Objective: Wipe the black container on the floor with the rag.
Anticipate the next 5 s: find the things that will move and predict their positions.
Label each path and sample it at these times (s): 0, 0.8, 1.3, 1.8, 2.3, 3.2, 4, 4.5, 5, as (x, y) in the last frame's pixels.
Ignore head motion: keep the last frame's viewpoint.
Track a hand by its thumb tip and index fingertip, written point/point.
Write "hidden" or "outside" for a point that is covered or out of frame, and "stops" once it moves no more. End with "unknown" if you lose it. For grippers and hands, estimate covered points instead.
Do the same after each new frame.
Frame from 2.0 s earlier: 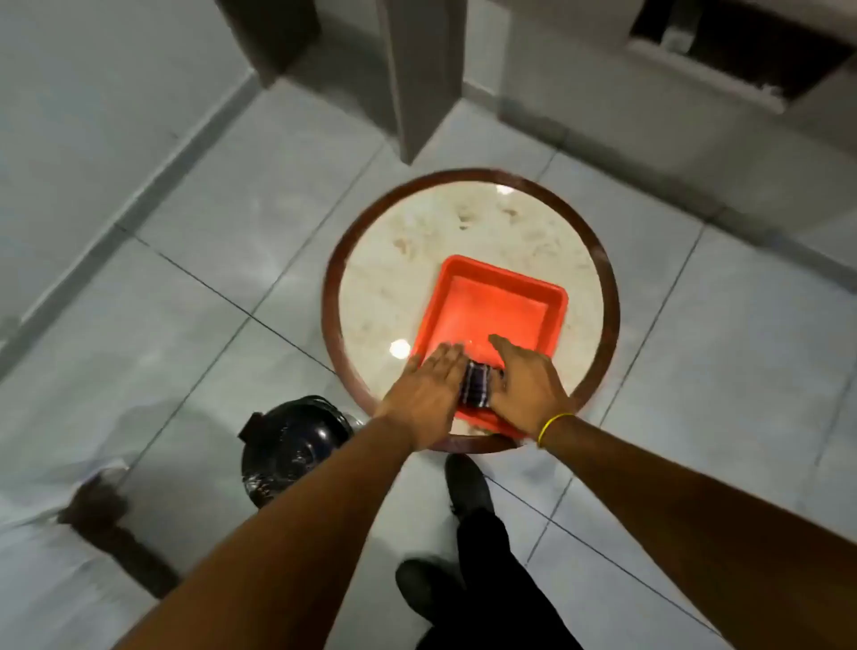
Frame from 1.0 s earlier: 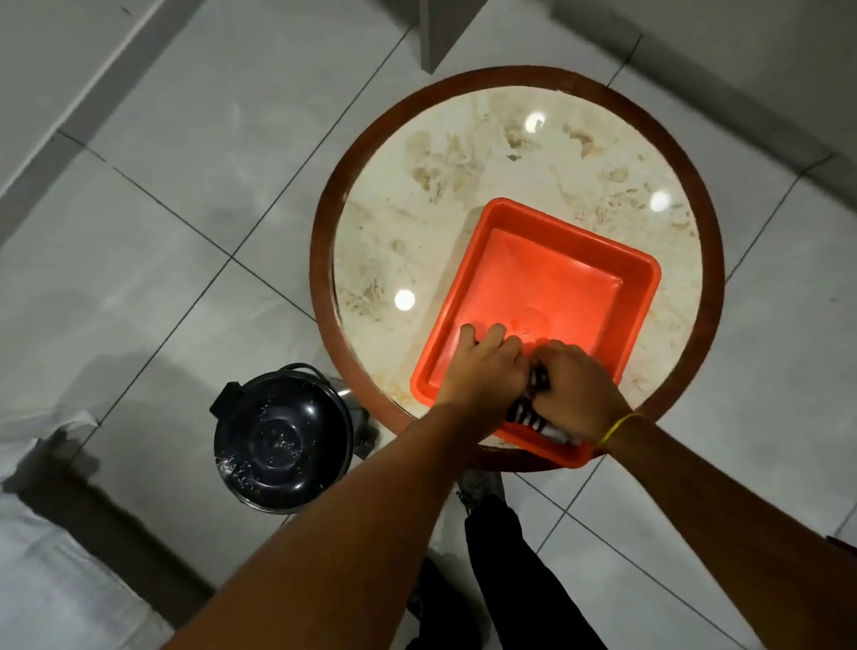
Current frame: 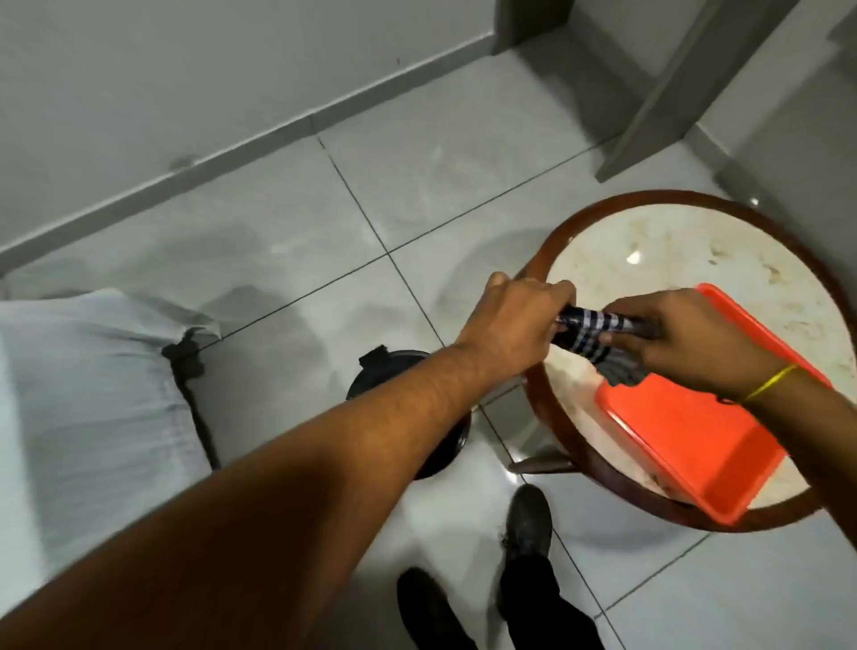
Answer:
black and white checkered rag: (599, 340) (394, 379) (403, 374) (449, 393) (449, 432) (369, 412) (399, 446) (446, 402) (455, 358)
round black lidded container: (412, 413) (412, 413) (404, 418) (408, 420) (410, 425) (415, 420) (432, 415) (444, 394) (445, 386)
left hand: (548, 319)/(565, 301) (401, 415)/(399, 409) (368, 364)/(374, 344) (374, 379)/(383, 357) (377, 378)/(384, 364) (388, 354)/(373, 375) (381, 388)/(378, 381) (380, 410)/(380, 391) (384, 410)/(377, 393)
right hand: (610, 340)/(604, 343) (443, 402)/(425, 385) (399, 421)/(383, 393) (444, 425)/(449, 393) (446, 492)/(437, 443) (355, 455)/(338, 430) (414, 492)/(387, 480) (434, 441)/(426, 409) (428, 375)/(438, 348)

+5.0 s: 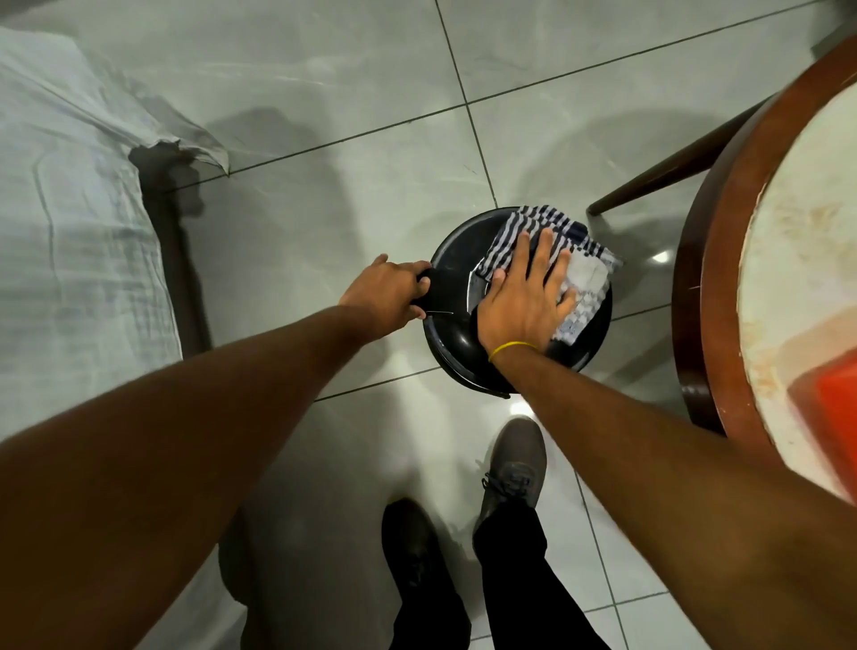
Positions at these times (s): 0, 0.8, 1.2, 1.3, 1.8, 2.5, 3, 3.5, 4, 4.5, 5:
black and white checkered rag: (552, 261) (559, 231) (598, 323) (588, 343) (473, 377) (412, 336) (472, 388) (567, 353) (481, 350) (519, 382) (461, 357)
right hand: (502, 276)/(527, 240) (536, 230)/(550, 213) (587, 325)/(620, 324) (571, 348)/(596, 352) (463, 388)/(469, 385) (415, 368)/(422, 330) (493, 427)/(479, 377) (556, 380)/(567, 355) (445, 366)/(434, 349) (497, 422)/(483, 385) (426, 346)/(426, 333)

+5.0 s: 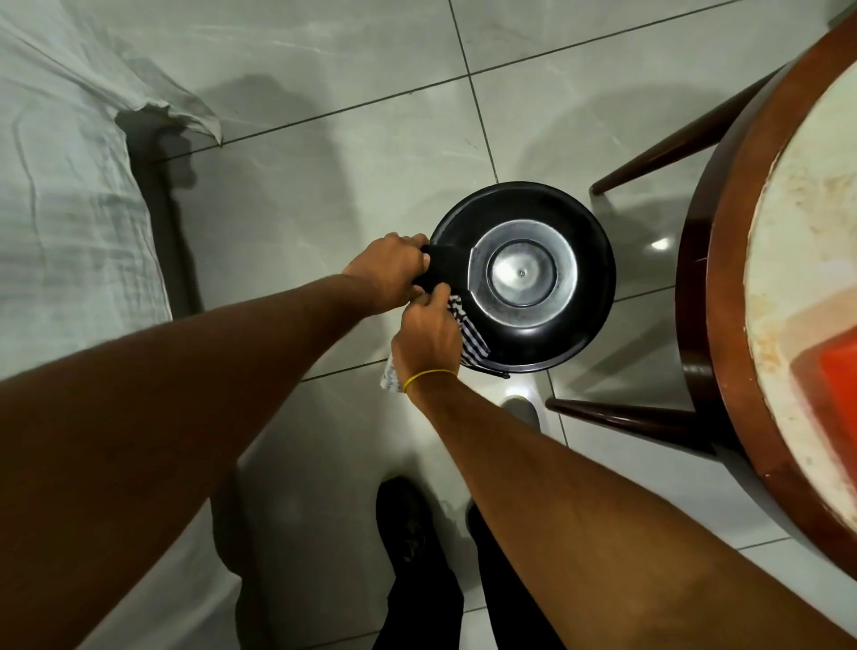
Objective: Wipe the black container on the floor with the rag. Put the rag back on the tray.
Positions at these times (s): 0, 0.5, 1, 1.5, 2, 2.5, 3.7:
black and white checkered rag: (459, 332) (529, 353) (595, 264) (592, 222) (533, 257) (532, 271) outside
round black lidded container: (521, 276) (520, 277) (522, 251) (514, 239) (509, 263) (520, 267) outside
left hand: (426, 281)/(423, 259) (425, 287)/(421, 264) (432, 299)/(423, 268) (443, 302)/(428, 271) (420, 314)/(412, 288) (427, 312)/(427, 285) outside
right hand: (424, 321)/(424, 308) (513, 393)/(494, 356) (578, 293)/(594, 253) (533, 235)/(536, 196) (488, 265)/(467, 250) (519, 259)/(505, 240) outside

